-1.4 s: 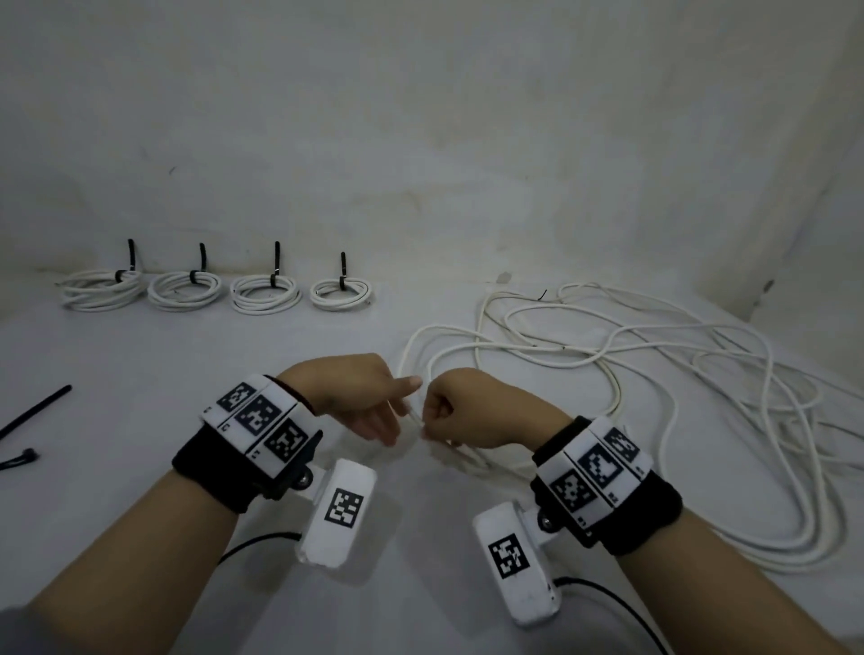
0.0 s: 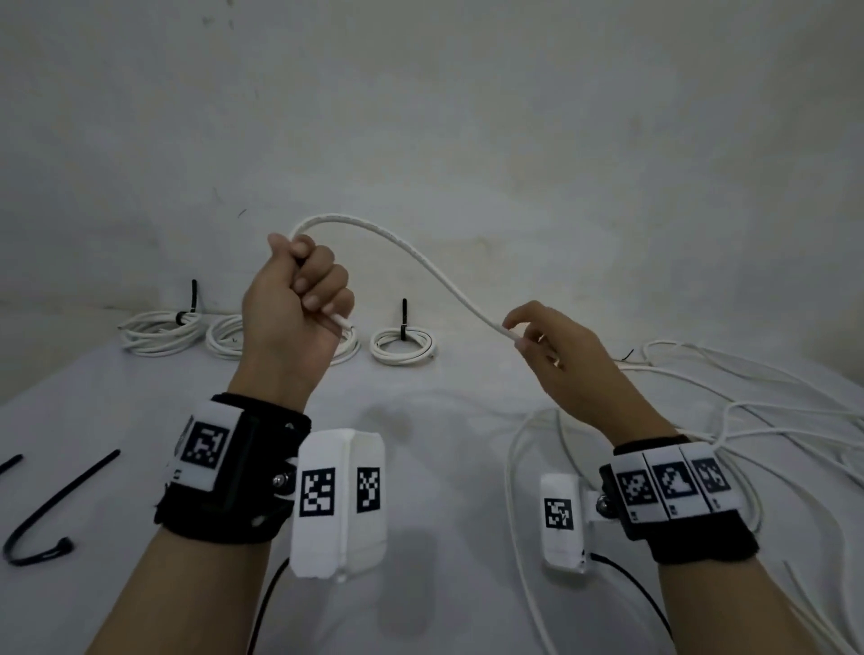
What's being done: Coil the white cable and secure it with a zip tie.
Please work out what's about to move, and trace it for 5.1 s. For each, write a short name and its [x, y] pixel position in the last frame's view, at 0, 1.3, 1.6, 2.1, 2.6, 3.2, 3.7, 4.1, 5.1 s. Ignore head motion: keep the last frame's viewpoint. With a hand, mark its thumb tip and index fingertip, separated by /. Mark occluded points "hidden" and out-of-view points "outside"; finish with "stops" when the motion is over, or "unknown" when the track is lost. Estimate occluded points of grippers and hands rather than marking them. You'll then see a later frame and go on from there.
white cable: [412, 251] [483, 309] [502, 319] [430, 279] [428, 272] [431, 271] [383, 266] [401, 263] [396, 281]
white cable: [510, 486] [510, 486] [510, 486] [510, 486] [522, 434] [514, 455] [609, 409] [584, 425] outside
left hand: [284, 228]/[303, 254] [434, 279]/[451, 336] [457, 298]/[460, 349] [364, 261]/[371, 301] [353, 255]/[364, 294] [353, 256]/[369, 292] [299, 259]/[313, 287] [336, 255]/[343, 286] [334, 238]/[354, 274]
right hand: [518, 340]/[505, 334] [522, 278]/[498, 289] [540, 269]/[524, 298] [553, 317]/[548, 320] [555, 342]/[556, 341] [562, 378]/[571, 364] [668, 320]/[665, 321] [671, 363]/[644, 359] [496, 372]/[469, 370]

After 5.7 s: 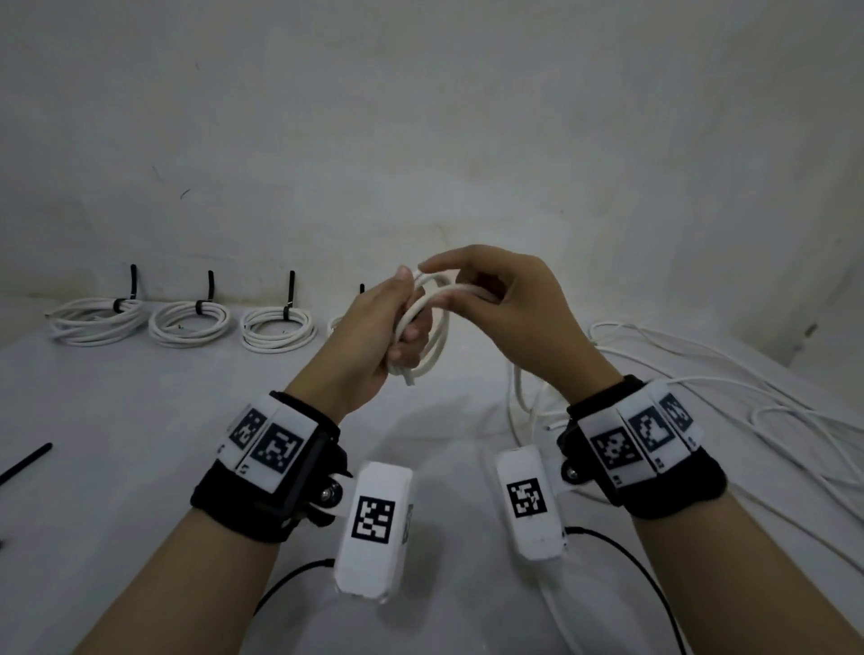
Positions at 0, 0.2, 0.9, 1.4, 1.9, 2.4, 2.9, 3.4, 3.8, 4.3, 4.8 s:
white cable: [427, 324] [432, 321] [407, 284] [322, 247] [369, 289] [434, 340] [397, 313] [377, 305] [367, 304] [358, 305] [372, 305]
white cable: [547, 594] [547, 594] [547, 594] [547, 594] [547, 594] [547, 594] [547, 594] [518, 459] [534, 418] [565, 329] [565, 355]
left hand: [407, 265]/[423, 310] [405, 267]/[409, 311] [352, 232]/[359, 274] [246, 220]/[266, 249] [329, 237]/[345, 273] [424, 277]/[433, 319] [365, 255]/[371, 286] [333, 253]/[343, 281] [319, 254]/[328, 281] [312, 259]/[320, 285] [325, 255]/[332, 281]
right hand: [433, 287]/[427, 269] [447, 259]/[441, 241] [465, 290]/[457, 302] [533, 293]/[515, 286] [460, 322]/[433, 337] [447, 283]/[458, 292] [516, 327]/[551, 351] [537, 360]/[555, 378] [581, 336]/[581, 345] [668, 317]/[670, 335] [677, 354]/[675, 362]

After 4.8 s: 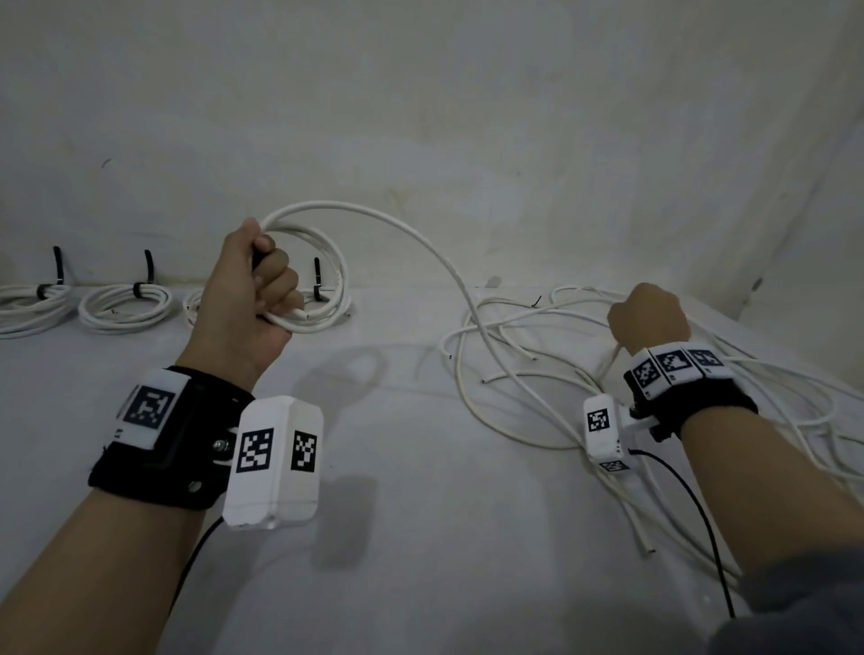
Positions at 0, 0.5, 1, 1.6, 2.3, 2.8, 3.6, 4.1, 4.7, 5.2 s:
white cable: [313, 274] [333, 272] [287, 242] [340, 263] [385, 299] [372, 309] [374, 287] [324, 252] [296, 239] [338, 260]
white cable: [520, 317] [421, 349] stops
left hand: [257, 222]/[264, 250] [282, 215]/[289, 246] [200, 188]/[217, 225] [272, 193]/[309, 240] [346, 217]/[368, 277] [334, 206]/[348, 280] [343, 224]/[339, 268] [272, 192]/[273, 236] [200, 177]/[247, 219] [277, 200]/[304, 242]
right hand: [631, 311]/[629, 320] [467, 253]/[458, 273] [500, 273]/[499, 271] [400, 344]/[402, 352] [363, 242]/[361, 221] [380, 267]/[354, 227] [398, 244]/[391, 220] [439, 260]/[439, 254] [403, 291]/[376, 272] [359, 301]/[375, 295]

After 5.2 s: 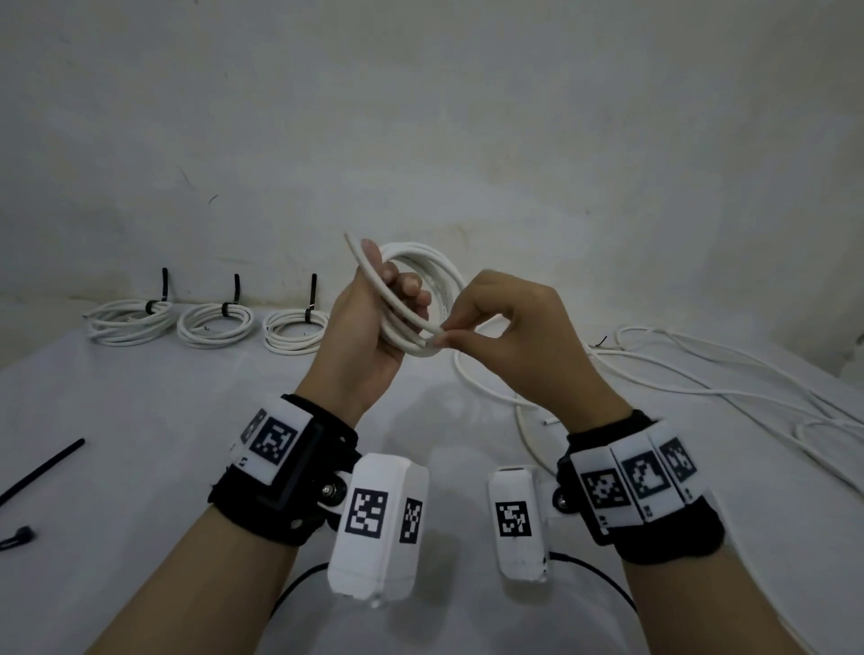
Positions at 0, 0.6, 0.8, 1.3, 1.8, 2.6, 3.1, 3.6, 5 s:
white cable: [417, 297] [446, 332] [460, 349] [452, 323] [464, 326] [470, 341] [465, 336] [462, 337] [461, 325]
left hand: [366, 240]/[389, 280] [428, 260]/[422, 300] [441, 256]/[441, 314] [445, 255]/[437, 300] [438, 259]/[440, 305] [451, 279]/[439, 319] [440, 255]/[435, 314] [425, 247]/[449, 319] [434, 298]/[459, 311]
right hand: [434, 337]/[449, 332] [454, 295]/[439, 263] [449, 277]/[449, 282] [467, 269]/[494, 287] [469, 295]/[495, 300] [487, 315]/[464, 298] [465, 305]/[458, 291] [463, 287]/[452, 284] [470, 289]/[485, 275]

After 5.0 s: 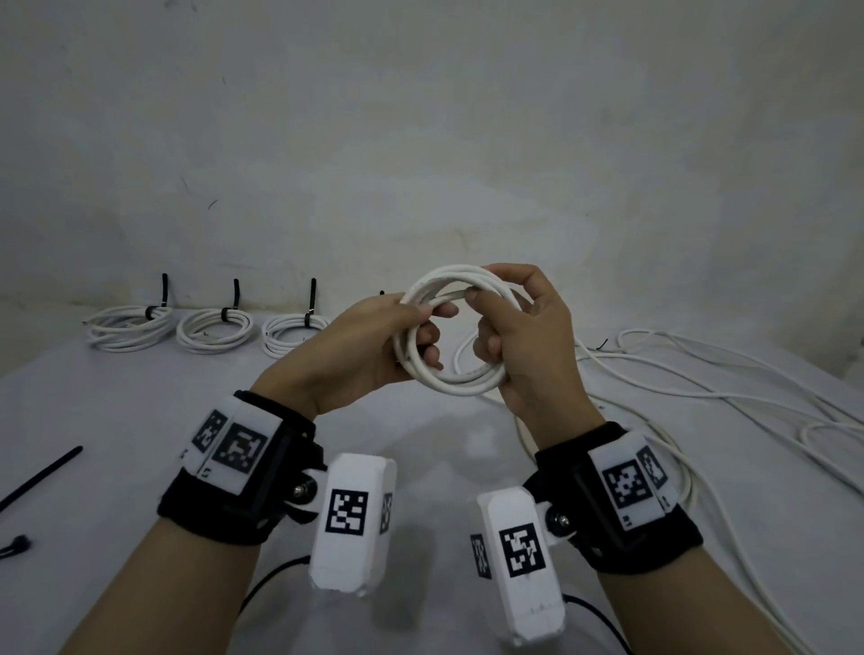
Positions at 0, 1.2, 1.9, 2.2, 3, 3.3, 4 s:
white cable: [459, 330] [451, 338] [458, 324] [460, 337] [251, 407] [235, 445] [265, 447]
left hand: [431, 303]/[456, 316] [424, 304]/[443, 324] [426, 255]/[458, 290] [438, 266]/[459, 304] [189, 307]/[236, 382] outside outside
right hand: [468, 294]/[482, 279] [460, 291]/[467, 286] [506, 244]/[468, 283] [489, 262]/[467, 300] [279, 305]/[272, 363] [248, 346]/[249, 401] [295, 339]/[296, 399]

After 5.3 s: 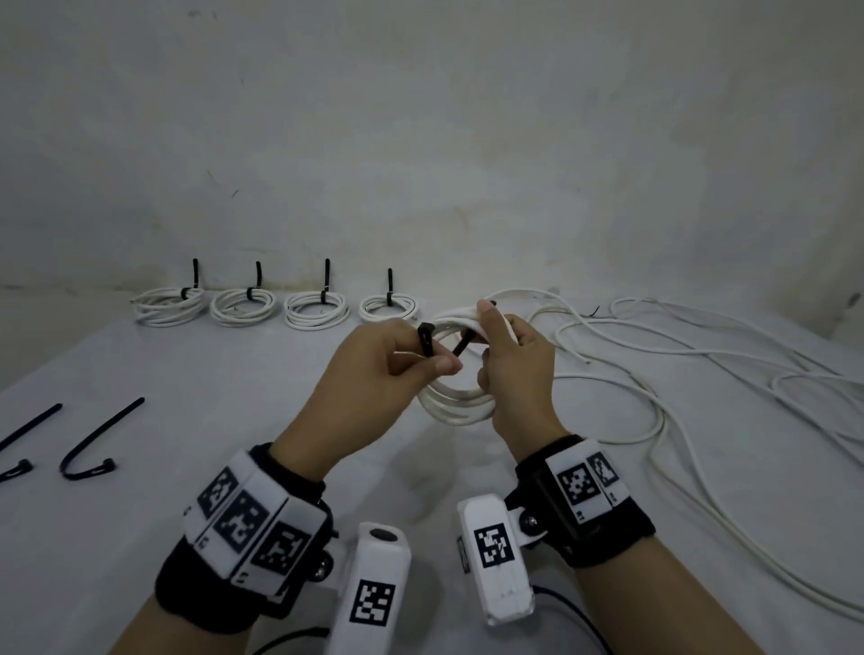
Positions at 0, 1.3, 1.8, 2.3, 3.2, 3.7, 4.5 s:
white cable: [459, 367] [427, 380] [436, 397] [430, 393] [423, 418] [426, 408] [440, 400]
black zip tie: [455, 348] [411, 322] [437, 323] [427, 322] [401, 348] [405, 349] [427, 311]
left hand: [449, 361]/[458, 362] [420, 306]/[411, 338] [440, 336]/[432, 355] [407, 310]/[415, 344] [426, 338]/[419, 363] [437, 340]/[420, 360] [447, 334]/[441, 330]
right hand: [482, 301]/[480, 336] [455, 312]/[444, 332] [467, 300]/[465, 290] [448, 309]/[455, 302] [433, 321]/[424, 312] [421, 301]/[430, 308] [444, 262]/[459, 270]

